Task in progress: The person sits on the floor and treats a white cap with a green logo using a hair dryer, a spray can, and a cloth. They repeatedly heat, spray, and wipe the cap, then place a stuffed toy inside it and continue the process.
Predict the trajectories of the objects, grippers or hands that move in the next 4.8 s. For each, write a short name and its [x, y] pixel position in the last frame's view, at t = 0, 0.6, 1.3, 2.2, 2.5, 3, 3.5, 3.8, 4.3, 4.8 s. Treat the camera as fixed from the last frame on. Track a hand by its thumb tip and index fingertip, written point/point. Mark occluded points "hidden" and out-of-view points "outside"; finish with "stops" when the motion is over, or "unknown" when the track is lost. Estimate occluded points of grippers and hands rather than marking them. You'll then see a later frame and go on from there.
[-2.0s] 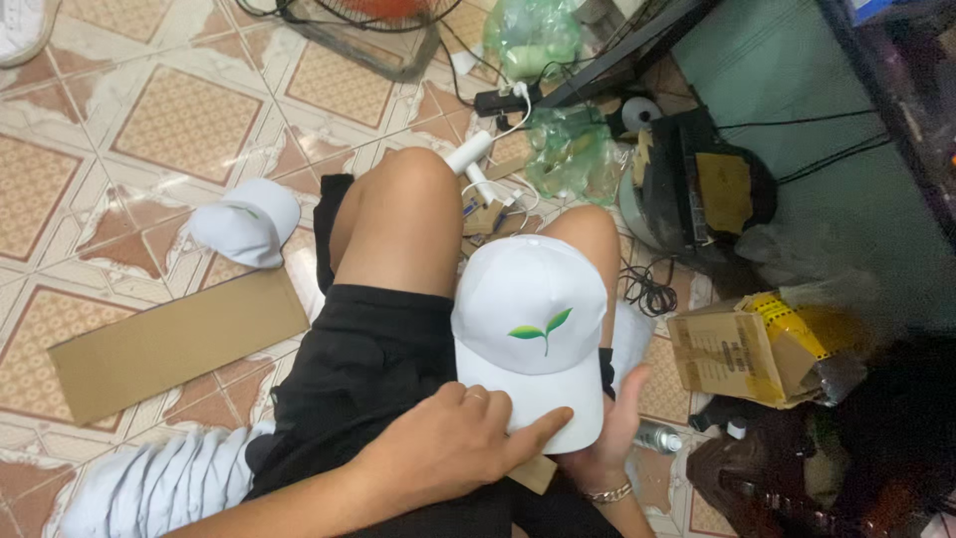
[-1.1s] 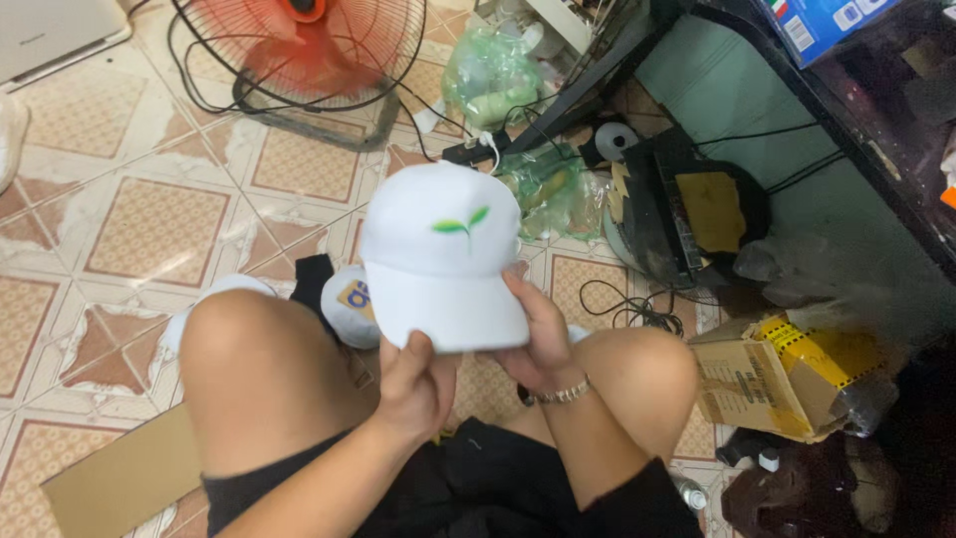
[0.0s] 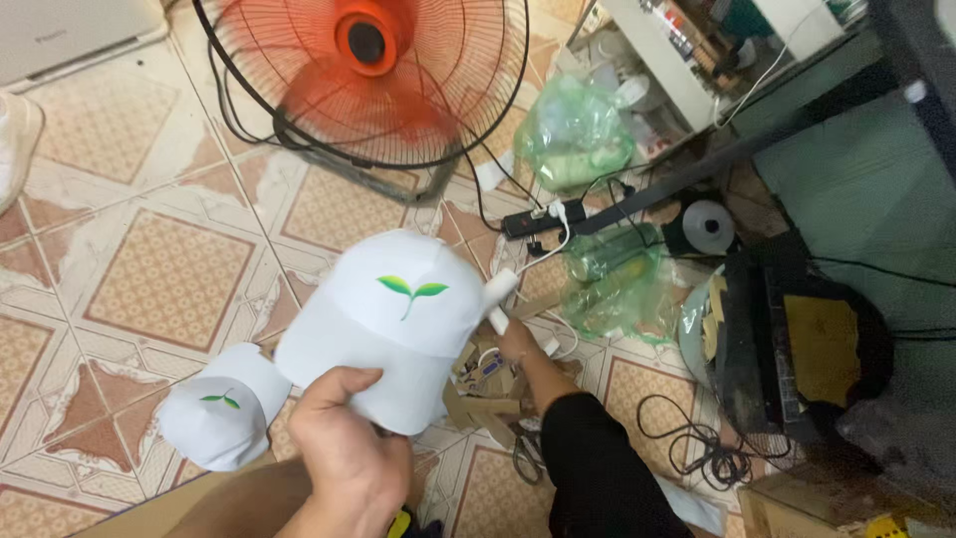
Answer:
white cap with green leaf logo: [388, 329] [463, 301] [508, 346] [540, 372] [540, 371] [542, 372] [531, 376] [531, 374] [527, 375] [534, 381]
white handheld steamer dryer: [499, 297] [728, 348] outside [684, 456] [673, 448] [685, 452] [655, 460] [690, 447] [640, 478] [638, 462]
small cardboard strip: hidden [310, 363] [336, 414] [396, 402] [394, 410] [394, 401] [391, 402] [388, 405] [389, 403] [395, 412]
left hand: [364, 367]/[360, 325] [402, 367]/[413, 297] [426, 422]/[445, 326] [489, 454]/[504, 366] [488, 462]/[504, 365] [489, 456]/[506, 365] [485, 452]/[501, 366] [479, 456]/[500, 369] [482, 461]/[502, 369] [485, 465]/[501, 370]
right hand: [491, 333]/[494, 319] [658, 366]/[664, 336] outside [636, 481]/[631, 505] [629, 474]/[628, 488] [630, 481]/[639, 481] [610, 482]/[611, 492] [630, 477]/[640, 479] [600, 503]/[614, 496] [592, 489]/[601, 488]

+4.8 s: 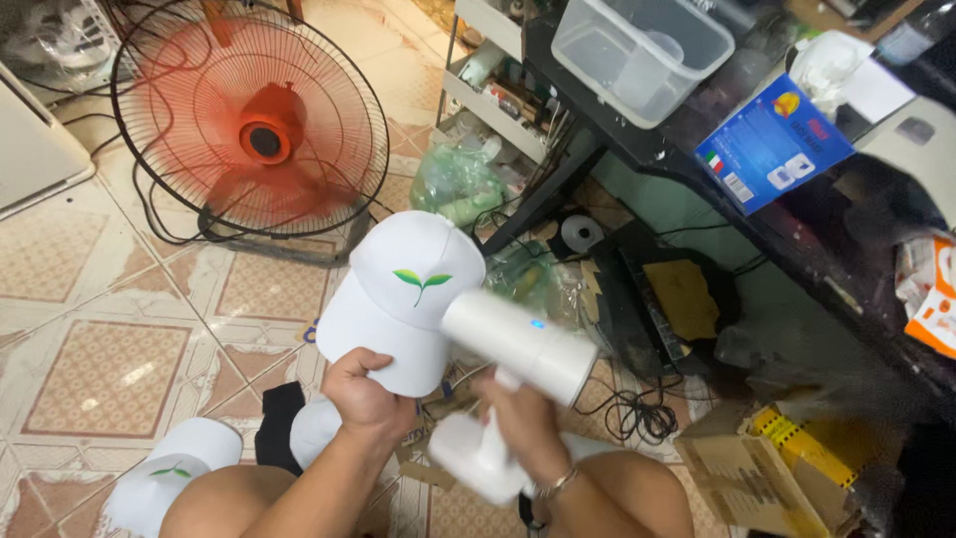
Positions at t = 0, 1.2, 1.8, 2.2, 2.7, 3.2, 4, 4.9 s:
white cap with green leaf logo: [402, 300] [404, 305] [401, 307] [405, 308] [413, 309] [412, 311] [425, 323] [445, 357]
white handheld steamer dryer: [511, 366] [518, 366] [510, 370] [515, 372] [563, 337] [562, 350] [530, 367] [550, 353]
small cardboard strip: [311, 333] [311, 332] [305, 333] [309, 331] [320, 310] [328, 294] [380, 330] [411, 352]
green striped watermelon plush toy: hidden hidden hidden hidden hidden hidden [389, 285] [405, 316]
green and brown cloth: hidden hidden hidden hidden hidden hidden [411, 281] [431, 308]
left hand: [376, 353]/[383, 303] [372, 354]/[381, 305] [369, 354]/[382, 305] [373, 355]/[389, 315] [379, 363]/[398, 318] [366, 367]/[388, 322] [391, 381]/[410, 361] [415, 401]/[425, 385]
right hand: [475, 385]/[483, 385] [491, 387]/[495, 406] [491, 379]/[494, 393] [499, 374]/[501, 362] [528, 365]/[534, 370] [536, 378]/[537, 380] [518, 381]/[517, 358] [530, 380]/[523, 354]

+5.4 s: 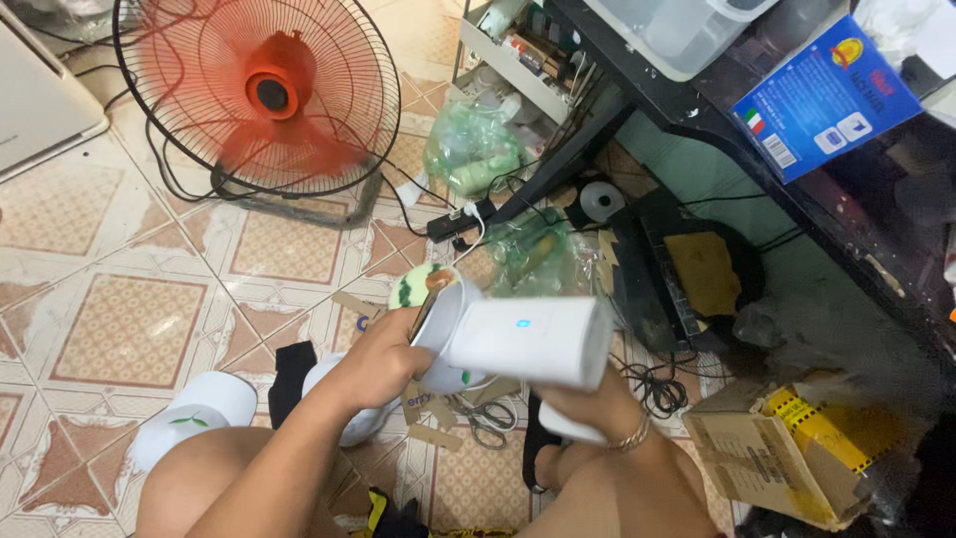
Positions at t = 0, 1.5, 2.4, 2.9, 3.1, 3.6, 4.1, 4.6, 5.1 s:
white cap with green leaf logo: [445, 332] [421, 355] [398, 308] [409, 254] [417, 256] [421, 266] [419, 268] [421, 252] [414, 249]
white handheld steamer dryer: [532, 350] [580, 313] [598, 302] [574, 306] [594, 287] [587, 293] [590, 294] [572, 305] [547, 322]
small cardboard strip: [424, 312] [347, 277] [274, 231] [282, 260] [292, 262] [299, 266] [302, 258] [301, 275] [300, 282]
left hand: [423, 361]/[435, 348] [339, 358]/[377, 328] [293, 307]/[337, 277] [324, 295]/[359, 238] [330, 300]/[371, 244] [339, 306]/[376, 247] [340, 304]/[376, 252] [339, 307]/[373, 244] [340, 307]/[370, 244]
right hand: [523, 368]/[516, 329] [572, 358]/[589, 364] [585, 348]/[584, 341] [542, 330]/[545, 332] [556, 312]/[563, 306] [555, 321]/[560, 315] [559, 323]/[566, 315] [540, 333]/[545, 334] [512, 335]/[515, 346]

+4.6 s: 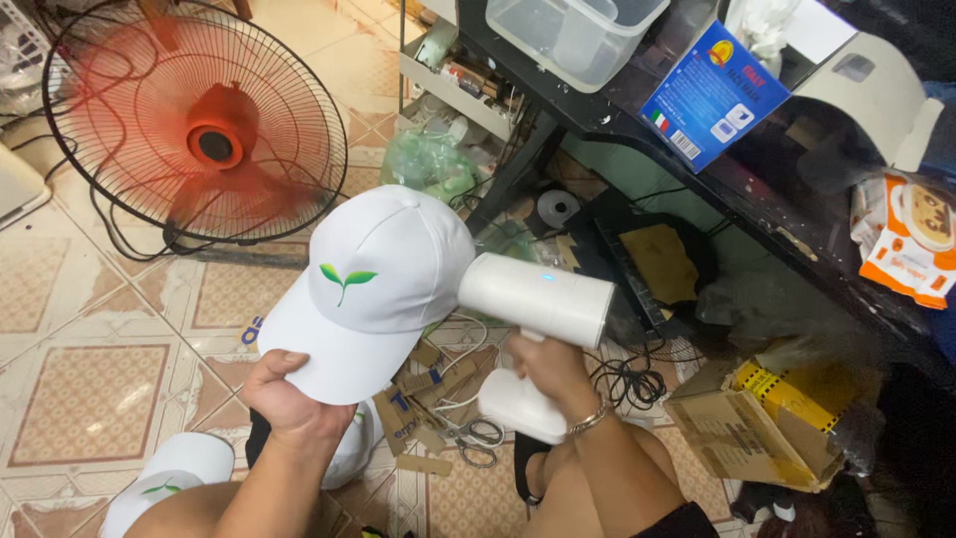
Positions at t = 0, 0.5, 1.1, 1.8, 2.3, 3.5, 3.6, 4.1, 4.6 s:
white cap with green leaf logo: [373, 288] [366, 287] [365, 290] [396, 275] [423, 284] [421, 281] [426, 288] [430, 292] [411, 279]
white handheld steamer dryer: [533, 317] [511, 337] [531, 322] [534, 321] [543, 332] [532, 333] [535, 334] [558, 307] [553, 314]
small cardboard strip: [251, 330] [251, 338] [245, 344] [288, 345] [315, 350] [309, 361] [312, 361] [314, 362] [311, 377]
left hand: [294, 357]/[325, 287] [295, 357]/[321, 287] [301, 357]/[316, 287] [362, 347]/[369, 283] [398, 333]/[397, 296] [363, 343]/[395, 302] [374, 341]/[400, 303] [402, 362]/[408, 319] [402, 371]/[397, 316]
right hand: [506, 350]/[511, 350] [479, 355]/[484, 366] [492, 338]/[491, 344] [483, 309]/[481, 315] [469, 319]/[499, 324] [461, 325]/[464, 303] [459, 321]/[464, 296] [484, 297]/[480, 283] [483, 308]/[504, 316]

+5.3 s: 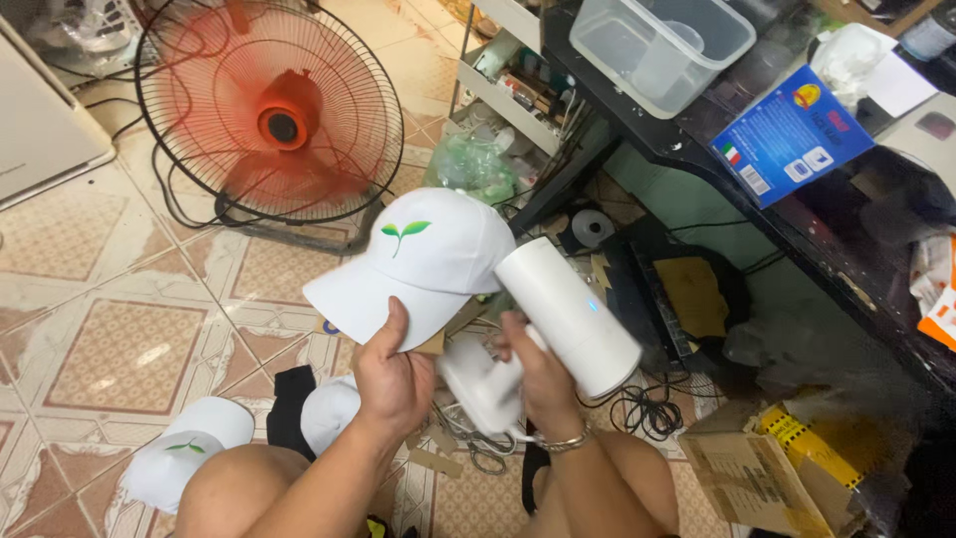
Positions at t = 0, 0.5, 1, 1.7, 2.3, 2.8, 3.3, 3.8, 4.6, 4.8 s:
white handheld steamer dryer: [556, 329] [555, 337] [541, 341] [559, 328] [560, 327] [540, 342] [544, 343] [561, 329] [540, 352] [550, 348]
small cardboard strip: [427, 341] [449, 352] hidden hidden hidden hidden hidden hidden hidden hidden
left hand: [391, 300]/[410, 270] [424, 310]/[435, 294] [439, 319]/[448, 306] [444, 327]/[452, 325] [445, 328]/[454, 317] [436, 323]/[444, 312] stops
right hand: [508, 319]/[507, 322] [515, 345]/[513, 357] [512, 357]/[512, 377] [522, 357]/[520, 367] [521, 352]/[519, 361] [515, 363]/[516, 373] [519, 365]/[517, 383] [527, 357]/[524, 373] [516, 359]/[519, 358] [520, 361]/[515, 368]

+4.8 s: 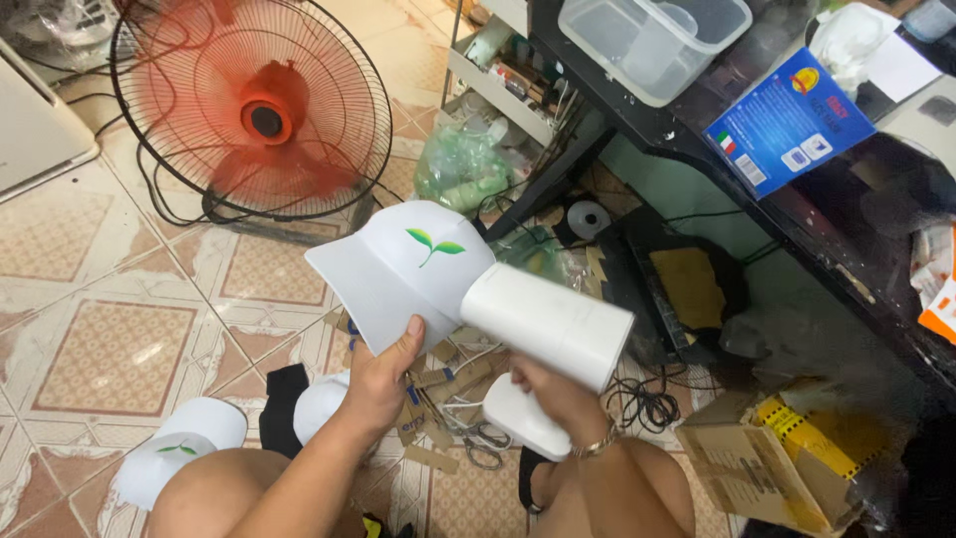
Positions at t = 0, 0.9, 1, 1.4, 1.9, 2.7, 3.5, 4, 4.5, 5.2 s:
white cap with green leaf logo: [402, 272] [368, 270] [379, 270] [391, 261] [466, 421] outside outside outside outside outside
white handheld steamer dryer: [544, 338] [473, 356] [469, 364] [460, 356] [469, 391] outside outside hidden hidden hidden
green and brown cloth: hidden hidden hidden hidden [361, 454] outside outside outside stops
left hand: [415, 318]/[428, 301] [354, 289]/[375, 279] [357, 292]/[372, 275] [389, 309]/[400, 291] [528, 512]/[508, 460] outside outside outside outside outside
right hand: [512, 354]/[507, 360] [469, 386]/[485, 367] [466, 391]/[483, 370] [470, 355]/[477, 348] outside/[497, 533] outside outside outside outside outside

